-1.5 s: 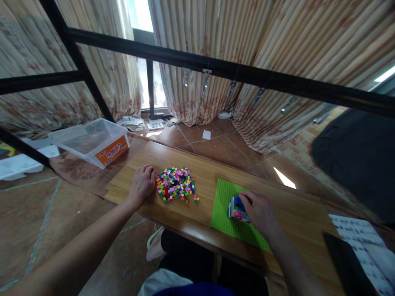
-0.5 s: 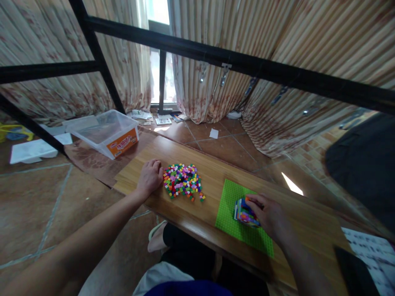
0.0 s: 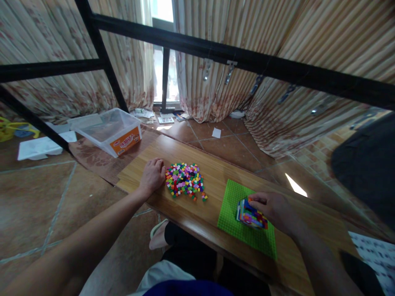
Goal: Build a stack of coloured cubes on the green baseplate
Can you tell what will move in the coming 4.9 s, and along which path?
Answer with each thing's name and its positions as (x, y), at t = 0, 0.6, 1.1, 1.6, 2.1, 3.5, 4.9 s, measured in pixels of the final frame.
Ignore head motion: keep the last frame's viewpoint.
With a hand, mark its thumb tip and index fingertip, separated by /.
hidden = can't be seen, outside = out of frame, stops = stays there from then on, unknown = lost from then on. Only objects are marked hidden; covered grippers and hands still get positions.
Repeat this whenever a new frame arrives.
green cube: hidden hidden hidden hidden hidden (262, 206) (254, 201)
right hand: (249, 200)/(247, 204) (249, 201)/(248, 206) (248, 203)/(246, 203) (248, 205)/(247, 201) (199, 196)/(196, 197) (261, 209)/(260, 202) (254, 199)/(250, 200)

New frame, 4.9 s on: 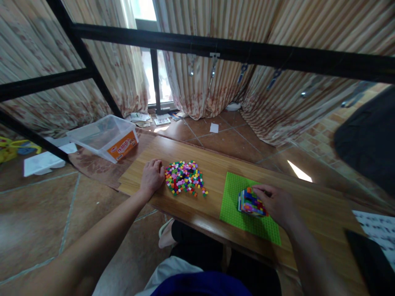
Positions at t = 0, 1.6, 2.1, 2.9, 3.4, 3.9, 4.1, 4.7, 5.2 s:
lime green cube: hidden hidden hidden hidden hidden hidden (191, 186) (244, 204) (233, 211)
left hand: (163, 167)/(164, 163) (162, 167)/(163, 164) (162, 167)/(163, 165) (162, 167)/(163, 166) (163, 168)/(163, 166) (163, 168)/(164, 166) (163, 168)/(163, 166) (162, 167)/(163, 164) (171, 179)/(173, 174)
right hand: (253, 188)/(250, 190) (139, 195)/(136, 196) unknown

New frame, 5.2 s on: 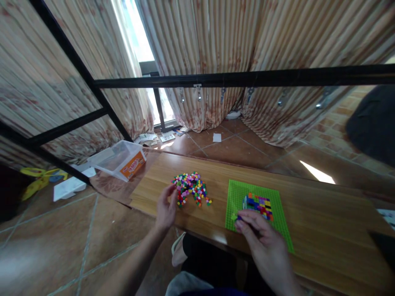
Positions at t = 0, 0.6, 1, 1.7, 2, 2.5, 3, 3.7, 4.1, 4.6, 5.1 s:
lime green cube: (234, 217) (214, 224) (200, 217) (206, 220) (209, 221) (213, 223) (266, 205) (256, 194) hidden hidden hidden
dark blue cube: (239, 218) (221, 228) (211, 222) (197, 214) (197, 214) (197, 214) hidden hidden hidden hidden hidden
left hand: (176, 191)/(177, 186) (219, 222)/(216, 224) (202, 218)/(202, 218) (198, 217)/(196, 219) (202, 218)/(202, 222) (215, 223)/(215, 226) (210, 209)/(208, 210) (229, 193)/(232, 192) (256, 195)/(258, 189) (255, 197)/(257, 188) (251, 189)/(251, 185)
right hand: (237, 221)/(236, 214) (224, 226)/(223, 222) (213, 212)/(211, 211) (210, 205)/(209, 201) (206, 223)/(204, 217) (215, 228)/(210, 221) (266, 207)/(264, 203) (256, 197)/(253, 193) (255, 199)/(253, 194) (254, 199)/(252, 195) (284, 198)/(282, 194)

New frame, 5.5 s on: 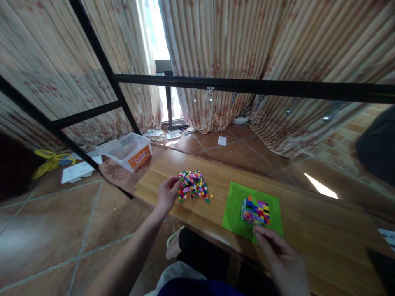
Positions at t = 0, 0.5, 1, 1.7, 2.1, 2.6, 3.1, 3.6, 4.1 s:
left hand: (183, 182)/(182, 180) (164, 184)/(167, 180) stops
right hand: (258, 235)/(255, 231) (212, 228)/(209, 227) (187, 191)/(185, 190) (193, 190)/(195, 191) (192, 188)/(192, 191) (183, 189)/(182, 188) (178, 189)/(180, 189) stops

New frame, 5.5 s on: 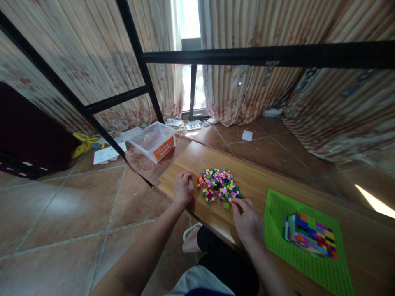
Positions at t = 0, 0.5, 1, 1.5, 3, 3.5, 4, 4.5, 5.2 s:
light purple cube: hidden hidden hidden hidden hidden (302, 289) outside (363, 293) (324, 293)
left hand: (190, 179)/(194, 178) (190, 179)/(194, 178) (190, 179)/(194, 177) (190, 179)/(193, 177) (266, 255)/(260, 260) (268, 236)/(254, 237) (234, 194)/(235, 196) (233, 193)/(235, 193) (334, 295)/outside
right hand: (234, 203)/(230, 201) (228, 205)/(223, 204) (234, 195)/(233, 193) (228, 189)/(227, 192) (268, 260)/(258, 240) (307, 286)/(293, 258) outside/(358, 290) outside/(355, 286) outside/(316, 283)

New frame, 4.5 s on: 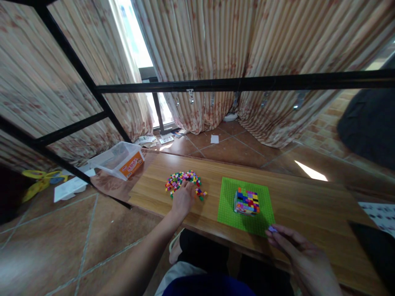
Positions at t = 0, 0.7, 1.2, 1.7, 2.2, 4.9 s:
light purple cube: (271, 229) (246, 237) (260, 205) (248, 191) (247, 194) hidden
left hand: (193, 189)/(196, 188) (247, 234)/(248, 246) (242, 209)/(243, 216) (239, 183)/(243, 181) (250, 190)/(249, 184) (168, 189)/(170, 182)
right hand: (273, 231)/(271, 227) (247, 241)/(246, 234) (260, 210)/(257, 204) (247, 193)/(246, 190) (247, 193)/(245, 191) (236, 233)/(238, 229)

